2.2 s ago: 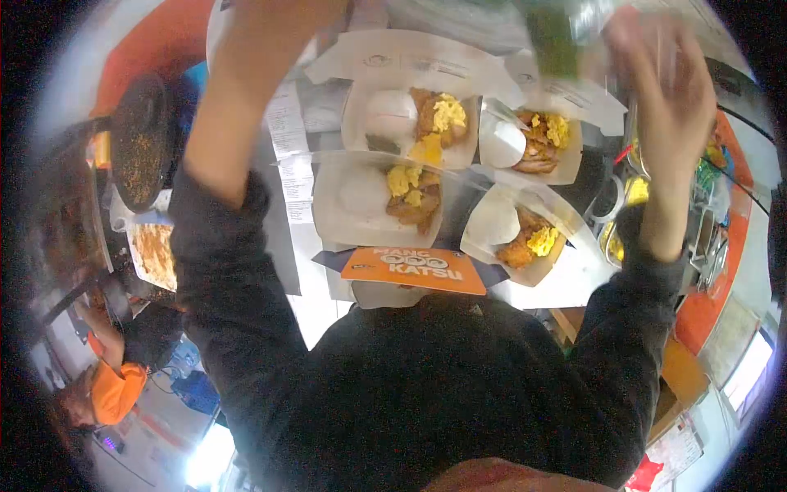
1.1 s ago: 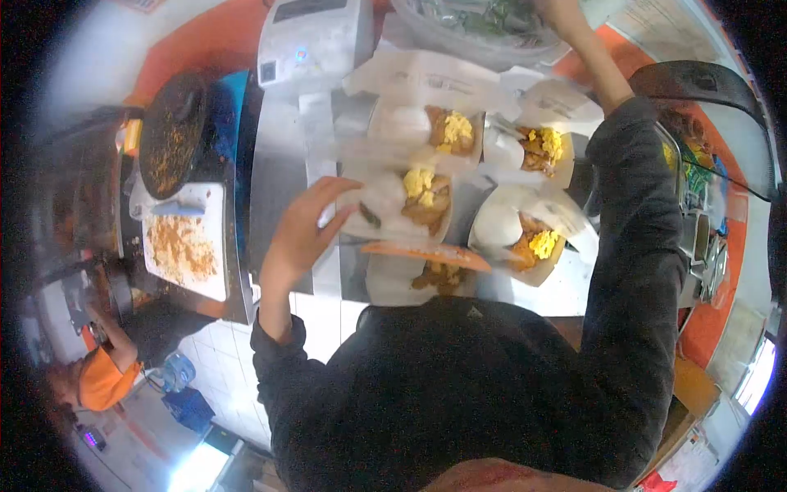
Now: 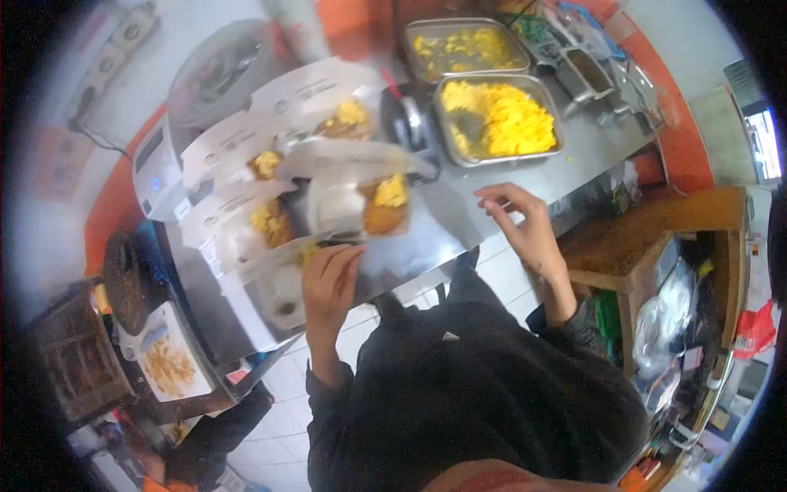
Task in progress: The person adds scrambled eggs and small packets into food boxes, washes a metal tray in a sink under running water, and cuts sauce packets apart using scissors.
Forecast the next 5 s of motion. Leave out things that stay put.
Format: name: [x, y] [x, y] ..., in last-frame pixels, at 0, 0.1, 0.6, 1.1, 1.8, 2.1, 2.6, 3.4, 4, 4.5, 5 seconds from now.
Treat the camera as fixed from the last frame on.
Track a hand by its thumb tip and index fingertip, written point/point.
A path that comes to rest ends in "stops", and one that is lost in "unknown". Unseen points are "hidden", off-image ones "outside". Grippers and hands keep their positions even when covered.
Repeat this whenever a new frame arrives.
metal tray with egg scraps: [465, 49] [465, 49] [465, 49] [465, 49] [464, 45] [462, 41] [462, 40] [457, 59] [471, 31] [526, 130] [341, 410]
black mesh food cover: outside outside outside outside outside outside outside outside outside outside [507, 15]
serving spoon: [469, 128] [469, 128] [469, 128] [469, 121] [443, 48] [451, 59] [438, 70] [474, 139] stops
left hand: [358, 259]/[360, 247] [427, 233]/[430, 223] [480, 117]/[476, 110] [461, 87]/[462, 86] [436, 69]/[425, 65] [434, 68]/[424, 64] [433, 70]/[424, 64] [402, 69]/[399, 76] [428, 26]/[424, 35] [485, 191]/[466, 186] [383, 474]/[375, 465]
right hand: [489, 203]/[482, 193] [529, 184]/[522, 178] [523, 66]/[520, 64] [480, 134]/[476, 134] [462, 49]/[461, 49] [479, 57]/[467, 52] [464, 59]/[455, 62] [499, 156]/[491, 146] outside outside [604, 37]/[594, 1]

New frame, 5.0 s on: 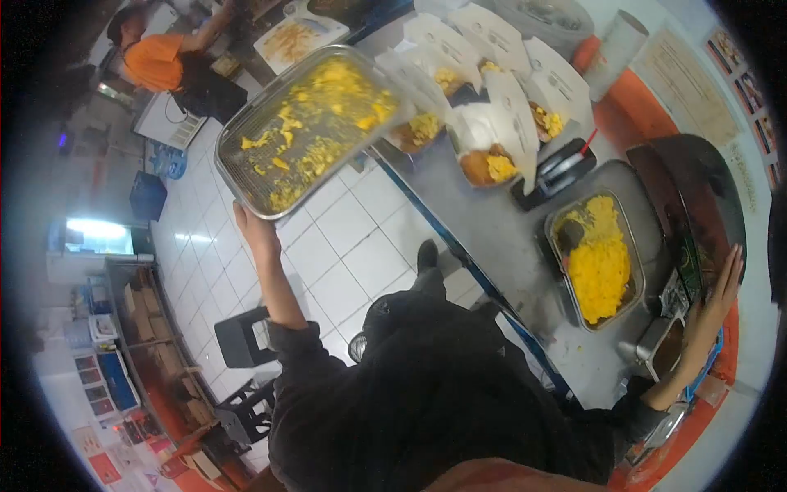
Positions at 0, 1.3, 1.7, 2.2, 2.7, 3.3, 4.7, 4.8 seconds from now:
metal tray with egg scraps: [314, 129] [345, 58] [345, 58] [345, 58] [345, 58] [345, 58] [242, 110] [232, 127]
metal tray full of scrambled eggs: [595, 260] [598, 261] [593, 267] [622, 262] [623, 255] [623, 255] hidden hidden
black mesh food cover: [689, 221] [676, 223] [665, 248] [636, 248] [611, 245] [611, 245] hidden hidden
left hand: [246, 193]/[253, 189] [546, 220]/[548, 223] [537, 264]/[536, 262] [586, 321]/[584, 310] [470, 287]/[469, 289] [240, 212]/[250, 211] [145, 189]/[148, 188] [140, 181]/[144, 178]
right hand: [711, 292]/[734, 244] [678, 307]/[713, 262] [667, 335]/[693, 304] [611, 329]/[631, 313] [537, 304]/[543, 288] [341, 111]/[338, 109] [233, 147]/[241, 144] [224, 159]/[231, 157]

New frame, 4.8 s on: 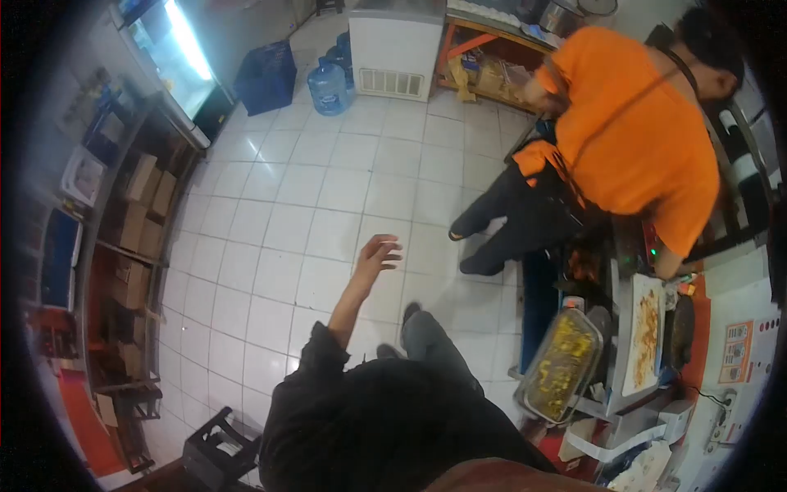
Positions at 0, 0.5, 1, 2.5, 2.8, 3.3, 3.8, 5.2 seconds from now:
metal tray with egg scraps: [562, 365] [409, 183] [317, 80] outside outside outside outside outside
left hand: [389, 244]/[395, 240] [290, 117]/[296, 121] [239, 89]/[244, 92] [310, 5]/[311, 8] [296, 28]/[296, 31] [310, 12]/[310, 12] outside outside
right hand: [538, 413]/[541, 413] [452, 195]/[448, 194] [337, 85]/[335, 90] outside/[354, 1] outside outside outside outside

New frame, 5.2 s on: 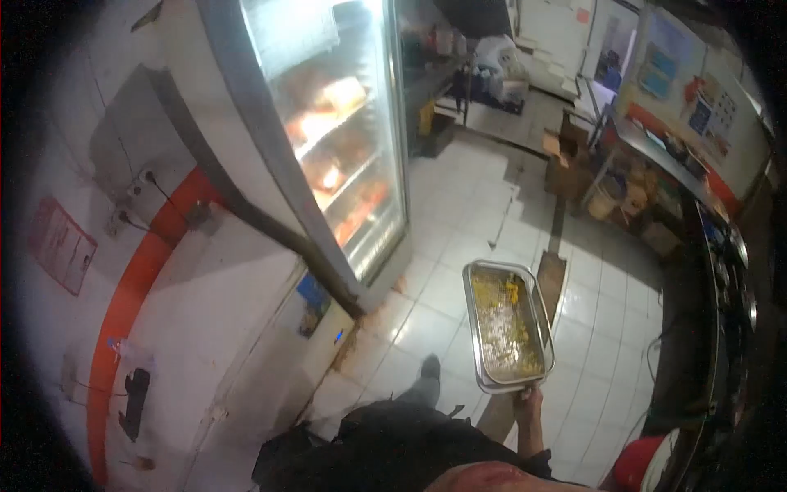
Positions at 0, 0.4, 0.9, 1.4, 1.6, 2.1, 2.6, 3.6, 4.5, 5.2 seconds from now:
metal tray with egg scraps: [508, 325] [546, 270] [500, 145] [424, 72] [402, 71] [382, 98] stops
yellow sponge: hidden hidden [343, 100] [343, 100] [343, 100] [343, 100] [343, 100] [343, 100] [351, 70] [376, 93]
left hand: [352, 413]/[350, 410] [384, 264]/[385, 256] [402, 85]/[392, 71] [381, 88]/[378, 79] [393, 76]/[394, 72] [452, 132]/[446, 136] [474, 131]/[472, 134] [396, 79]/[394, 82] [356, 75]/[345, 70] [377, 92]/[374, 92]
right hand: [535, 382]/[524, 381] [562, 308]/[557, 311] [527, 165]/[526, 166] [448, 86]/[447, 81] [419, 69]/[417, 73] [394, 104]/[392, 99] [393, 53]/[391, 55] [375, 44]/[370, 47] [366, 51]/[367, 51] [370, 47]/[369, 49]

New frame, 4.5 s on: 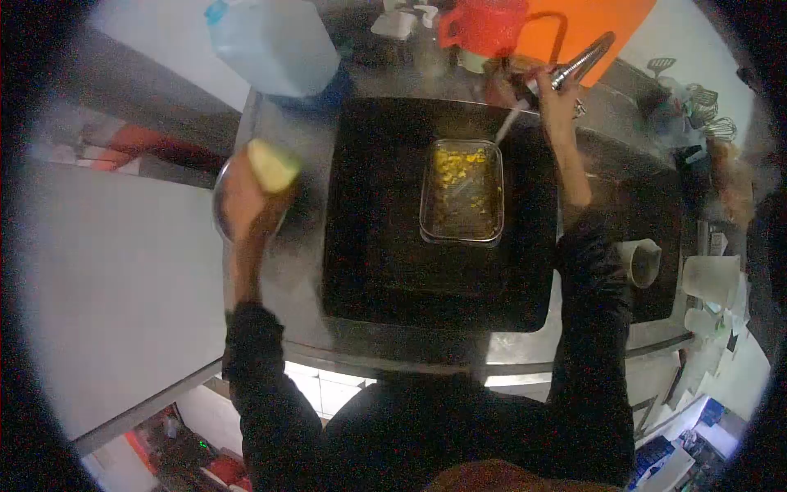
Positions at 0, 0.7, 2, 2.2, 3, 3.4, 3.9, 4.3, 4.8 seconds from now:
yellow sponge: [272, 166] [479, 161] [450, 180] [316, 153] [266, 203] stops
chrome faucet spout: [568, 71] [554, 94] [569, 91] [569, 104] stops
left hand: [297, 180]/[267, 144] [484, 164]/[483, 152] [445, 172]/[439, 164] [343, 157]/[339, 149] [223, 212]/[243, 164] [389, 139]/[416, 111] [524, 141]/[511, 124] [505, 135]/[503, 121] [507, 137]/[504, 125]
right hand: [538, 71]/[543, 75] [545, 79]/[544, 80] [544, 87]/[551, 86] [519, 118]/[512, 124] [516, 118]/[505, 120] [442, 152]/[435, 143] [510, 164]/[504, 156] [502, 165]/[495, 156] [504, 166]/[497, 158]

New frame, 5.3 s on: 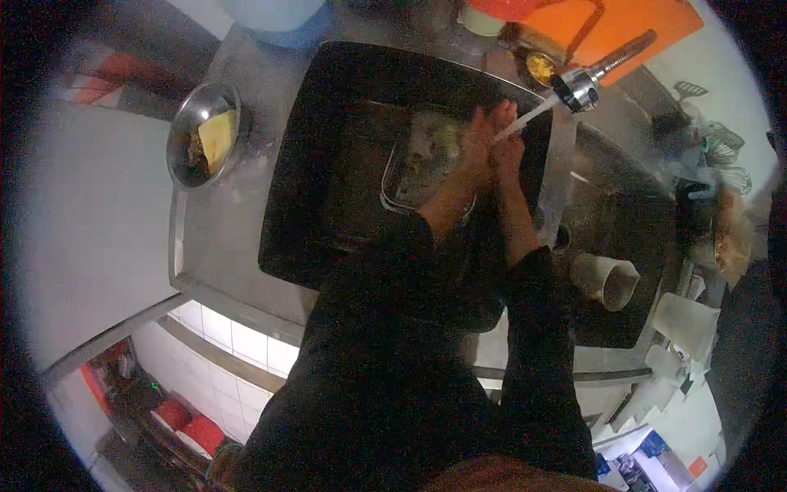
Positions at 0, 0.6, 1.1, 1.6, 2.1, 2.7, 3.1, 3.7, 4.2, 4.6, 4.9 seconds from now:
metal tray with egg scraps: [427, 160] [437, 165] [440, 167] [452, 167] [439, 179] [436, 186] [430, 197] [432, 196] [439, 201] stops
left hand: [481, 111]/[513, 106] [403, 156]/[402, 147] [390, 186]/[388, 178] [402, 175]/[401, 169] [388, 178]/[390, 174] [403, 181]/[403, 179] [392, 191]/[394, 190] [414, 167]/[414, 166] [495, 128]/[494, 127] [517, 119]/[508, 126] [437, 151]/[440, 143]
right hand: [501, 116]/[498, 112] [485, 159]/[484, 157] [473, 177]/[475, 175] [484, 181]/[486, 179] [466, 195]/[468, 192] [480, 205]/[481, 201] [474, 202]/[475, 198] [468, 173]/[468, 171] [503, 97]/[498, 102] [525, 103]/[514, 97] [585, 106]/[588, 94]

